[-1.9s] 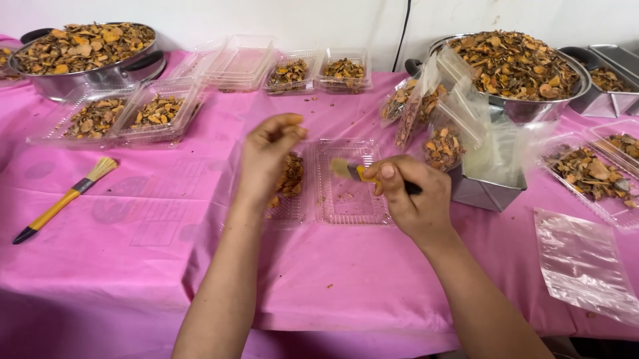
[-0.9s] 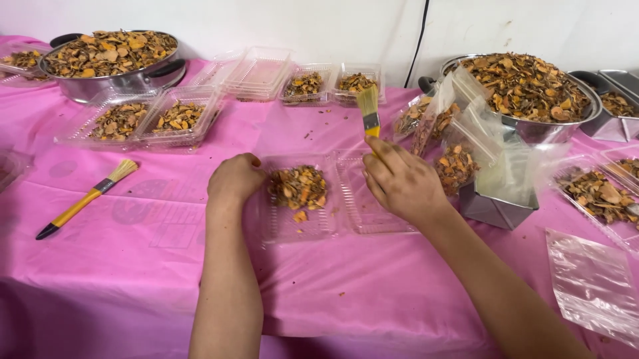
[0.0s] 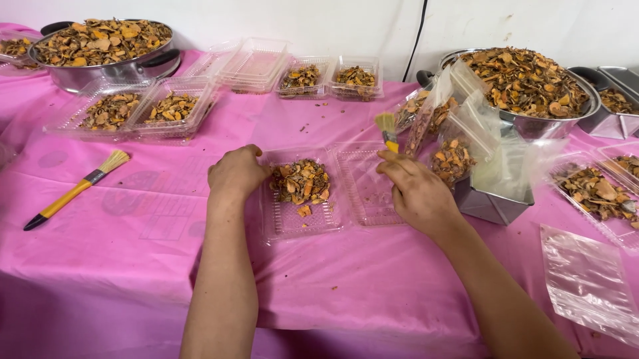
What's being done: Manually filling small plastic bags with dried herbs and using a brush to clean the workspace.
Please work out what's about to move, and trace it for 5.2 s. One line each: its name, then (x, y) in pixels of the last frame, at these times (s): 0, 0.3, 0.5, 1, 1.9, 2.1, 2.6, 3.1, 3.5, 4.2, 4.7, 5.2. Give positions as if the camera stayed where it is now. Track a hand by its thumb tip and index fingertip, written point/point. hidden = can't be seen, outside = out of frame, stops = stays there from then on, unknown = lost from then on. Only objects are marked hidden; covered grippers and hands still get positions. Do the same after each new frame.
yellow-handled paintbrush: (392, 150) (386, 166) (378, 184) (386, 182) stops
clear plastic clamshell container: (337, 189) (329, 184) (326, 181) (336, 183) stops
small clear zip bag: hidden hidden hidden (521, 150) (564, 151) (595, 118) (571, 114) (578, 139) (544, 152) (562, 160) (572, 138) hidden
bunch of dried orange herb slices: (300, 182) (293, 174) (291, 171) (298, 174) stops
left hand: (269, 170)/(260, 157) (263, 155)/(256, 144) (260, 153)/(255, 144) (267, 156)/(262, 149) (267, 161)/(264, 154) (268, 160)/(264, 154) (268, 162)/(265, 155) (267, 162)/(265, 155) (268, 164)/(265, 156) (273, 163)/(267, 156) (273, 167)/(267, 156) (275, 169)/(267, 159)
right hand: (397, 180)/(378, 169) (376, 196)/(371, 184) (365, 203)/(370, 183) (534, 120)/(526, 120) (583, 150)/(593, 136) (613, 137)/outside (616, 119)/(624, 119) outside (603, 157)/(609, 128) (591, 166)/(588, 150) (618, 145)/(608, 116) (527, 152)/(552, 152)

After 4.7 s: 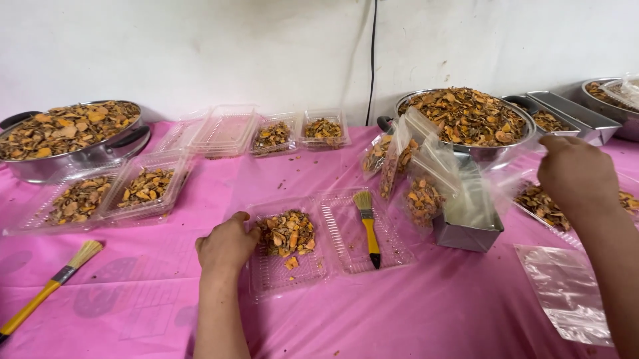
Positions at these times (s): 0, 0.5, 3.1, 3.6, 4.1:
right hand: (558, 162)/(543, 138) (485, 180)/(506, 175) unknown

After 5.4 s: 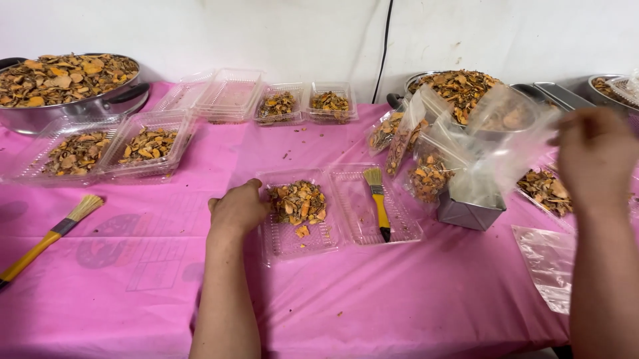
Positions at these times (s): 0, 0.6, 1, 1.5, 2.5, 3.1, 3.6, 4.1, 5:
clear plastic clamshell container: (335, 211) (335, 211) (335, 211) (335, 211) (335, 211) (353, 221) stops
small clear zip bag: (511, 135) (371, 201) (334, 210) (332, 197) (230, 152) (256, 194) (271, 198) (283, 197) (299, 202)
bunch of dried orange herb slices: (298, 203) (298, 203) hidden hidden (294, 211) (298, 218) (318, 183) (332, 169) (335, 184)
left hand: (259, 204)/(261, 192) (395, 253)/(360, 159) (380, 250)/(360, 168) (367, 222)/(344, 156) (278, 171)/(218, 122) (301, 208)/(267, 154) (311, 219)/(280, 165) (318, 214)/(301, 169) (335, 219)/(316, 173)
right hand: (572, 122)/(560, 124) (381, 166)/(377, 173) (368, 166)/(364, 172) (369, 177)/(366, 171) (287, 237)/(285, 204) (304, 225)/(302, 209) (314, 204)/(310, 169) (320, 182)/(330, 158) (353, 153)/(333, 147)

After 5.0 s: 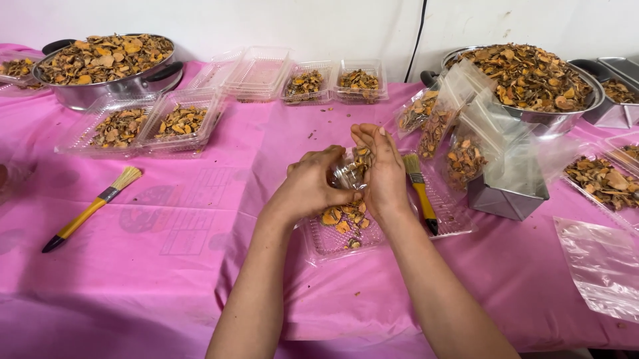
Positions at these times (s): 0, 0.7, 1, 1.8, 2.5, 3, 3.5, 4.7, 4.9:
small clear zip bag: (324, 179) (324, 180) (322, 181) (273, 162) (304, 172) (322, 186) (322, 183) (315, 175) (311, 168)
bunch of dried orange herb slices: (361, 162) (343, 164) (338, 169) (272, 159) hidden hidden hidden (316, 165) (313, 158)
left hand: (361, 198)/(343, 152) (352, 187)/(337, 145) (358, 191)/(344, 146) (273, 136)/(269, 110) (332, 190)/(315, 143) (359, 207)/(346, 159) (361, 200)/(348, 151) (325, 162)/(326, 119) (314, 149)/(315, 112)
right hand: (382, 130)/(362, 124) (398, 128)/(356, 111) (410, 125)/(363, 103) (313, 204)/(311, 190) (344, 162)/(343, 158) (351, 146)/(354, 148) (364, 136)/(356, 158) (351, 57)/(309, 71) (360, 64)/(329, 75)

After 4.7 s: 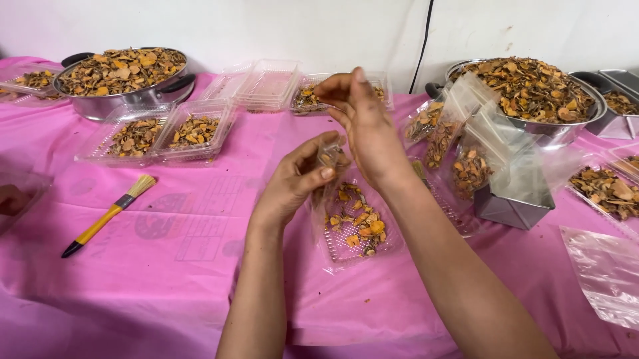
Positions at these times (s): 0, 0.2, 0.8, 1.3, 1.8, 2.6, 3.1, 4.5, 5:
small clear zip bag: (326, 184) (322, 178) (271, 163) (258, 168) (261, 167) (273, 176) (318, 168) (301, 193) (299, 189)
bunch of dried orange herb slices: (326, 175) (323, 168) (270, 162) (257, 166) (260, 166) (272, 173) (322, 164) (299, 200) (296, 199)
left hand: (336, 172)/(336, 131) (326, 159)/(325, 124) (235, 128)/(261, 109) (214, 135)/(248, 111) (219, 135)/(251, 111) (234, 135)/(279, 115) (302, 184)/(346, 143) (300, 152)/(324, 163) (308, 147)/(316, 167)
right hand: (364, 72)/(322, 85) (371, 79)/(340, 89) (338, 218)/(324, 213) (315, 269)/(327, 283) (333, 273)/(325, 270) (343, 189)/(339, 171) (342, 145)/(343, 144) (370, 219)/(355, 209) (325, 201)/(330, 185)

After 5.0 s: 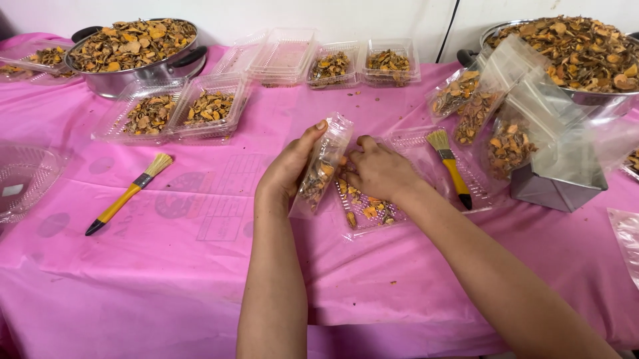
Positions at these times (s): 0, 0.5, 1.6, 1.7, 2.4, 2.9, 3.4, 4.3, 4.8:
small clear zip bag: (321, 168) (315, 164) (311, 162) (309, 164) (314, 165) (333, 153) (341, 164) (341, 160) (337, 166)
bunch of dried orange herb slices: (318, 178) (313, 176) (311, 175) (307, 175) (312, 177) (323, 175) hidden hidden (337, 172)
left hand: (332, 121)/(339, 144) (321, 117)/(322, 135) (296, 117)/(313, 138) (313, 112)/(316, 133) (329, 111)/(317, 128) (349, 161)/(337, 115) (372, 178)/(355, 133) (371, 169)/(355, 131) (338, 147)/(351, 120)
right hand: (347, 180)/(351, 163) (349, 173)/(342, 162) (347, 192)/(332, 177) (352, 201)/(338, 191) (379, 225)/(345, 215) (382, 200)/(365, 188) (378, 145)/(369, 119) (371, 138)/(354, 125) (365, 102)/(347, 90)

